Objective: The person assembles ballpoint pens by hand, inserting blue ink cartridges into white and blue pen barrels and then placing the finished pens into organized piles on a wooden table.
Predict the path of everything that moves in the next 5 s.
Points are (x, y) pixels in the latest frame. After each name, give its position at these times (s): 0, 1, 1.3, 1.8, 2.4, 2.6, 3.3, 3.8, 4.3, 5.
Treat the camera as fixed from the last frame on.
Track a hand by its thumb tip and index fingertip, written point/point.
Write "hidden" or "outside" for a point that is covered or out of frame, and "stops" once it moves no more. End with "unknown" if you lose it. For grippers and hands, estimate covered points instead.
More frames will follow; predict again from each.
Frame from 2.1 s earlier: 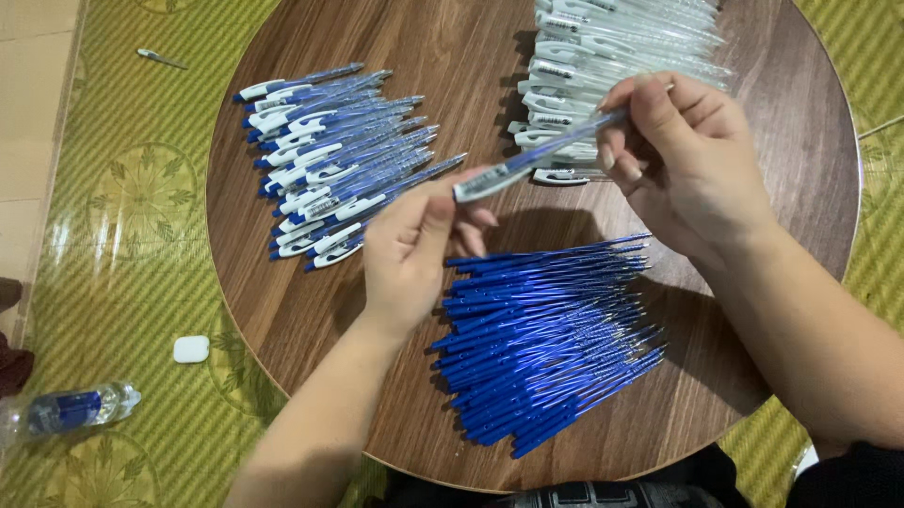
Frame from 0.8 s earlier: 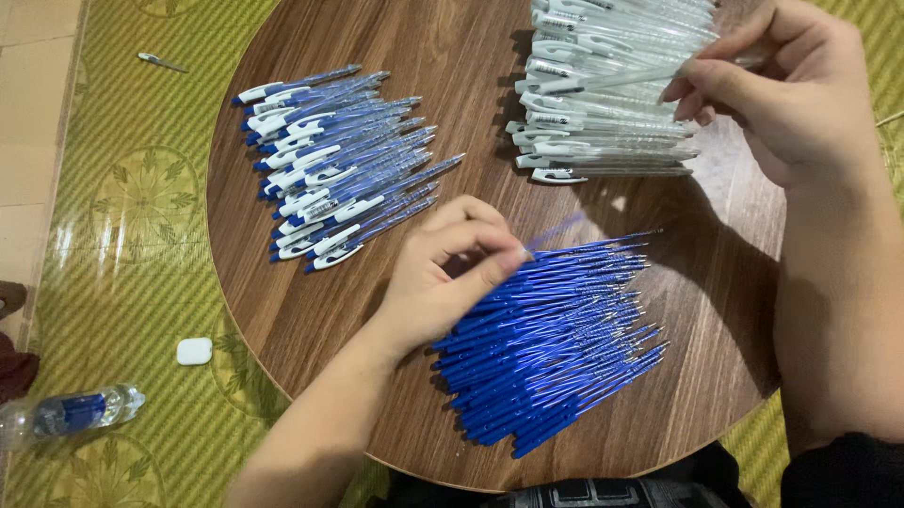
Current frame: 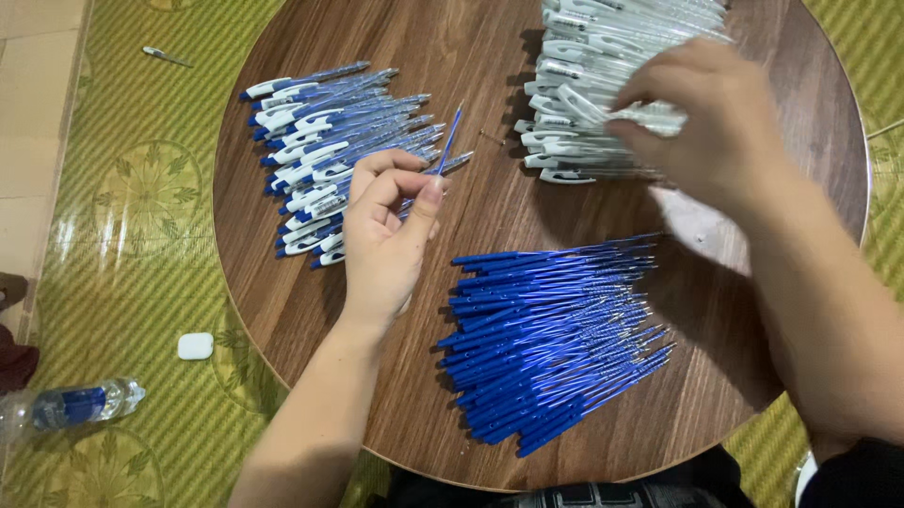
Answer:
clear pen barrel with white clip: (621, 134) (645, 205) (645, 205) (645, 205) (645, 205) (657, 190) (621, 137) hidden hidden hidden
blue ink cartridge: (436, 175) (451, 187) (462, 194) (463, 192) (499, 223) (541, 258) hidden hidden hidden hidden
clear pen barrel with white clip: hidden hidden hidden hidden hidden hidden hidden hidden (387, 253) (573, 154)
blue ink cartridge: hidden hidden hidden hidden hidden hidden hidden hidden (382, 254) (566, 159)
left hand: (438, 183)/(442, 190) (450, 190)/(453, 197) (461, 199)/(462, 206) (463, 199)/(461, 206) (499, 231)/(494, 234) (543, 267)/(528, 262) (426, 205)/(410, 178) (403, 204)/(378, 164) (421, 220)/(394, 209) (462, 222)/(501, 181)
right hand: (600, 128)/(612, 114) (521, 80)/(507, 80) (531, 86)/(525, 76) (526, 91)/(521, 79) (545, 184)/(534, 155) (628, 184)/(641, 158) (610, 144)/(607, 123) (568, 183)/(567, 163) (543, 213)/(535, 189) (640, 84)/(604, 120)

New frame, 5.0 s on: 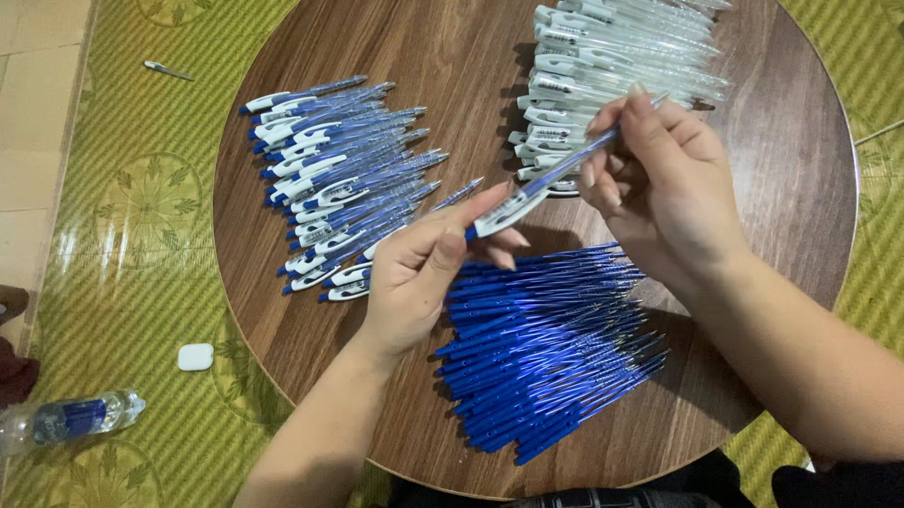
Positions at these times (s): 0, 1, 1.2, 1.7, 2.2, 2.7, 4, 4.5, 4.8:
clear pen barrel with white clip: (568, 165) (689, 114) (737, 74) (618, 144) (612, 145) hidden hidden hidden hidden
blue ink cartridge: (561, 169) (524, 229) (513, 234) (538, 261) hidden hidden hidden hidden hidden
clear pen barrel with white clip: hidden (391, 267) (391, 267) (386, 269) (382, 271) (629, 259) hidden (613, 119) (609, 124)
blue ink cartridge: hidden hidden hidden hidden (379, 272) (612, 264) (530, 289) (531, 282) hidden
left hand: (459, 233)/(498, 191) (516, 234)/(523, 227) (513, 240)/(512, 245) (500, 275)/(499, 255) (406, 278)/(385, 264) (513, 302)/(551, 277) (520, 291)/(524, 295) (486, 311)/(477, 283) (384, 299)/(355, 293)
right hand: (632, 97)/(598, 132) (767, 44)/(721, 81) (825, 16)/(807, 49) (619, 142)/(635, 137) (589, 173)/(599, 166) (721, 212)/(670, 230) unknown

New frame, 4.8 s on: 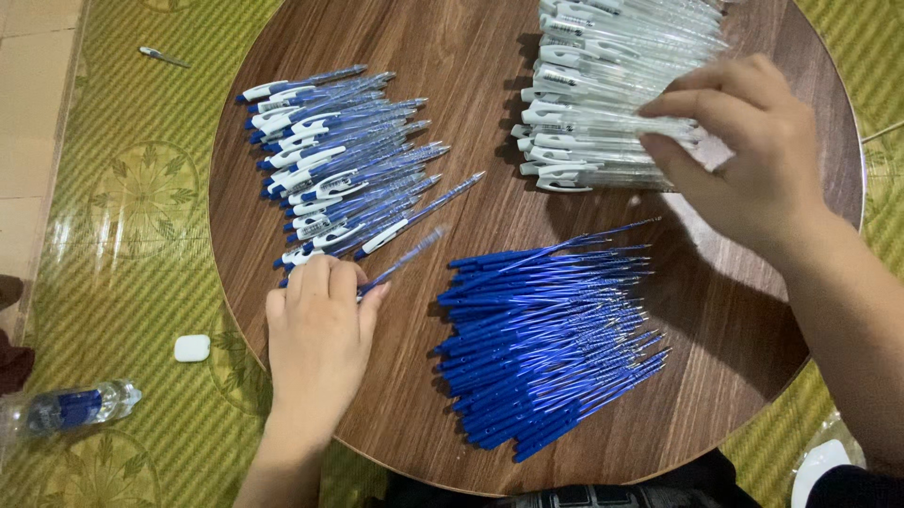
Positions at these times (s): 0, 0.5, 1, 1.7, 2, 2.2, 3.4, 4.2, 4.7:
clear pen barrel with white clip: (388, 272) (611, 301) (686, 235) (783, 196) (672, 84) (613, 95) (611, 100) hidden hidden
blue ink cartridge: (388, 272) (597, 312) (581, 278) (514, 331) (525, 314) hidden hidden hidden hidden
clear pen barrel with white clip: (424, 213) (424, 213) (424, 213) (424, 213) (424, 213) (424, 213) (602, 210) (627, 231) (727, 192)
blue ink cartridge: (424, 213) (424, 213) (424, 213) (424, 213) (424, 213) (424, 213) (594, 215) (617, 239) (595, 253)
left hand: (386, 291)/(356, 285) (471, 415)/(529, 358) (453, 317)/(501, 356) (512, 341)/(518, 341) (530, 336)/(530, 316) (512, 326)/(507, 297) (492, 294)/(506, 225) (487, 305)/(532, 353) (457, 283)/(535, 318)
right hand: (640, 132)/(648, 116) (682, 236)/(651, 251) (785, 199)/(738, 205) (882, 149)/(882, 169) (659, 94)/(693, 76) (642, 100)/(652, 93) (685, 145)/(649, 168) (714, 172)/(673, 194) (891, 114)/(829, 129)

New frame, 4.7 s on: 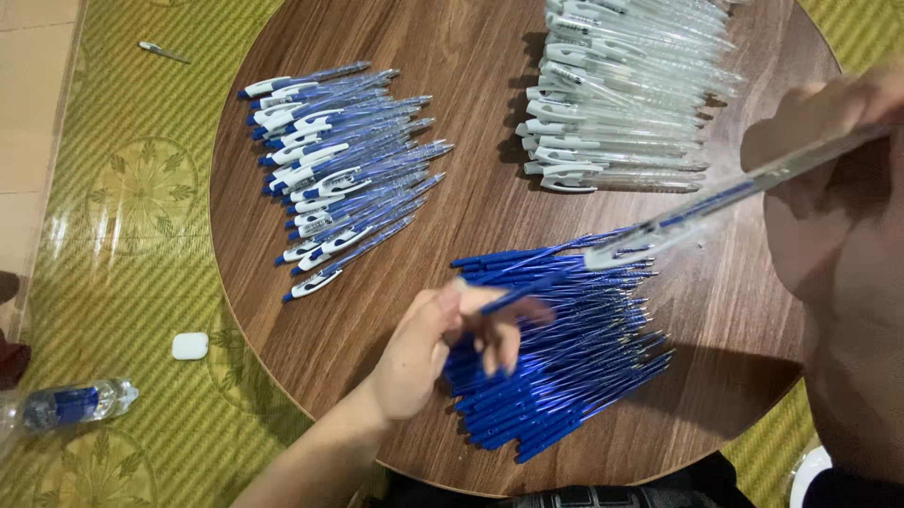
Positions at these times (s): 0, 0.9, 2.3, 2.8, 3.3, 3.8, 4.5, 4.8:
clear pen barrel with white clip: (742, 193) (642, 97) (611, 104) hidden hidden hidden hidden hidden
blue ink cartridge: (600, 254) (543, 323) hidden hidden hidden hidden hidden hidden
clear pen barrel with white clip: (353, 257) (353, 257) (575, 370) (638, 306) (760, 266) (805, 261) (616, 99) (612, 98)
blue ink cartridge: (353, 257) (353, 257) (568, 370) (632, 312) (602, 312) (538, 354) hidden hidden
left hand: (463, 284)/(540, 319) (548, 323)/(547, 313) (544, 389)/(525, 359) (509, 379)/(548, 354) (464, 339)/(521, 386) (533, 350)/(534, 358) (539, 339)/(525, 304) (344, 133)/(339, 96)
right hand: outside/(842, 130) (662, 109)/(680, 86) (633, 369)/(578, 366) (751, 240)/(692, 270) outside/(870, 254) outside (642, 110)/(656, 90) (651, 97)/(656, 90)

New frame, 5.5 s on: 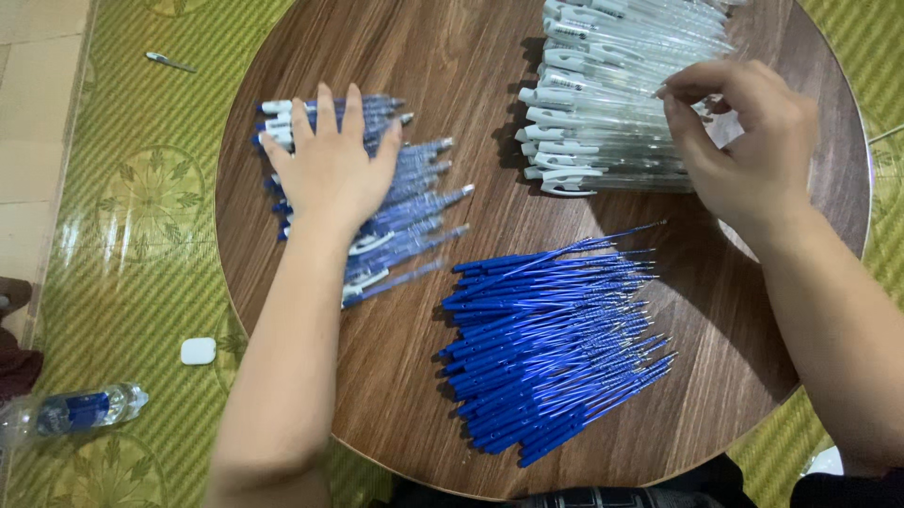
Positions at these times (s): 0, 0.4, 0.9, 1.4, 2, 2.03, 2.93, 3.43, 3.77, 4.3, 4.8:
pile of blue and white pens: (362, 195) (358, 215) stops
clear pen barrel with white clip: hidden (330, 102) (324, 107) (636, 288) (640, 316) (640, 320) (629, 148) (625, 87) (615, 91) hidden hidden
blue ink cartridge: hidden (330, 102) (324, 107) (626, 292) (630, 318) (628, 323) (529, 364) (533, 331) hidden hidden hidden
clear pen barrel with white clip: hidden (381, 310) (381, 310) (381, 310) (381, 310) (381, 310) (381, 310) (381, 310) (381, 310) (500, 368) (622, 314)
blue ink cartridge: hidden (381, 310) (381, 310) (381, 310) (381, 310) (381, 310) (381, 310) (381, 310) (381, 310) (493, 371) (612, 320)
left hand: (396, 119)/(351, 86) (315, 95)/(307, 77) (307, 120)/(301, 108) (561, 331)/(564, 307) (507, 368)/(540, 367) (497, 358)/(538, 374) (522, 370)/(530, 367) (526, 351)/(519, 322) (384, 328)/(365, 305) (458, 394)/(440, 370) (495, 391)/(524, 325)
right hand: (673, 97)/(669, 90) (691, 94)/(683, 83) (688, 107)/(676, 101) (702, 272)/(651, 264) (717, 286)/(666, 300) (719, 295)/(663, 303) unknown

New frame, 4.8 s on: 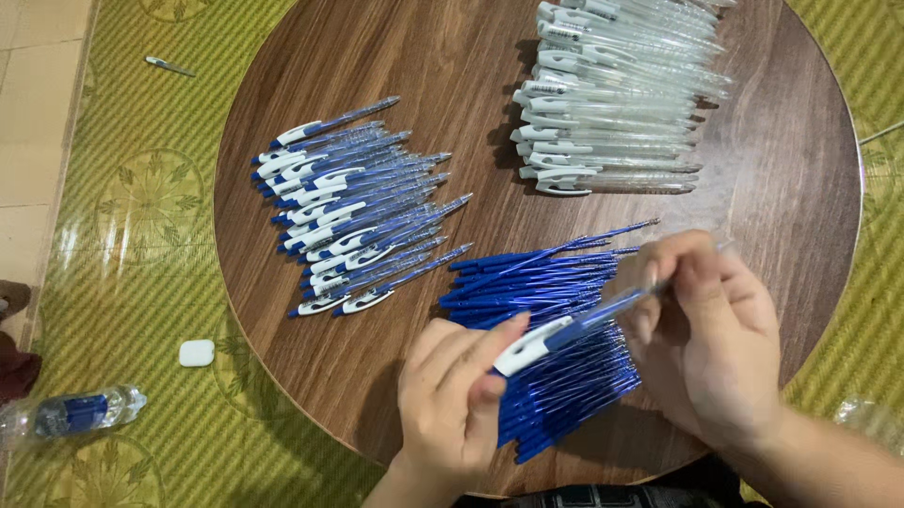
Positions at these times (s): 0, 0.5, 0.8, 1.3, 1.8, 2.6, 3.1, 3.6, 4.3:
clear pen barrel with white clip: (610, 308) (636, 310) (714, 279) (764, 267) (635, 64) (619, 73) hidden hidden hidden
blue ink cartridge: (602, 313) (619, 315) (581, 323) (517, 360) (527, 336) hidden hidden hidden hidden
clear pen barrel with white clip: (407, 278) (407, 278) (407, 278) (407, 278) (407, 278) (418, 285) (625, 293) (722, 249) (791, 216)
blue ink cartridge: (407, 278) (407, 278) (407, 278) (407, 278) (407, 278) (418, 285) (617, 299) (574, 305) (497, 340)
left hand: (490, 384)/(518, 322) (464, 327)/(501, 372) (458, 341)/(513, 343) (510, 363)/(521, 359) (535, 353)/(528, 338) (395, 327)/(383, 318) (515, 379)/(523, 336) (443, 353)/(497, 350) (480, 344)/(493, 343)
right hand: (693, 260)/(651, 285) (764, 291)/(703, 293) (898, 224)/(836, 243) outside/(894, 167) (655, 66)/(665, 45) (631, 194)/(618, 155) (698, 231)/(657, 263) (888, 179)/(803, 209) (880, 147)/(899, 181)

